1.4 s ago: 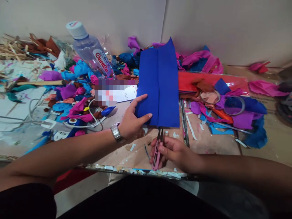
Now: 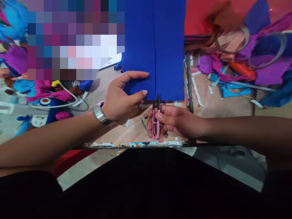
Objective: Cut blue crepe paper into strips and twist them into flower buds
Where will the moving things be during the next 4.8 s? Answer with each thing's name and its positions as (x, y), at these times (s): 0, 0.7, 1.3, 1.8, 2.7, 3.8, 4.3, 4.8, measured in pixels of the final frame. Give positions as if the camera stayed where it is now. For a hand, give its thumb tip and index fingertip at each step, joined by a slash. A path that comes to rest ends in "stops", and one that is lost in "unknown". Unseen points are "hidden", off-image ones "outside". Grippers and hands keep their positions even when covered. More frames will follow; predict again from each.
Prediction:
blue crepe paper sheet: (154, 40) (152, 50) (152, 50) (152, 52) (153, 52) stops
pink thread snips: (156, 119) (157, 114) (157, 114) (157, 114) (157, 114) (161, 109) stops
left hand: (151, 91)/(147, 76) (151, 90)/(145, 70) (151, 89)/(145, 69) (150, 92)/(145, 69) (151, 93)/(145, 71) (151, 95)/(148, 74) (153, 94)/(149, 78) (153, 93)/(150, 77)
right hand: (150, 114)/(152, 118) (152, 111)/(155, 117) (151, 110)/(156, 118) (152, 110)/(156, 120) (152, 109)/(156, 119) (155, 103)/(160, 117) (155, 103)/(160, 118) (155, 103)/(161, 120)

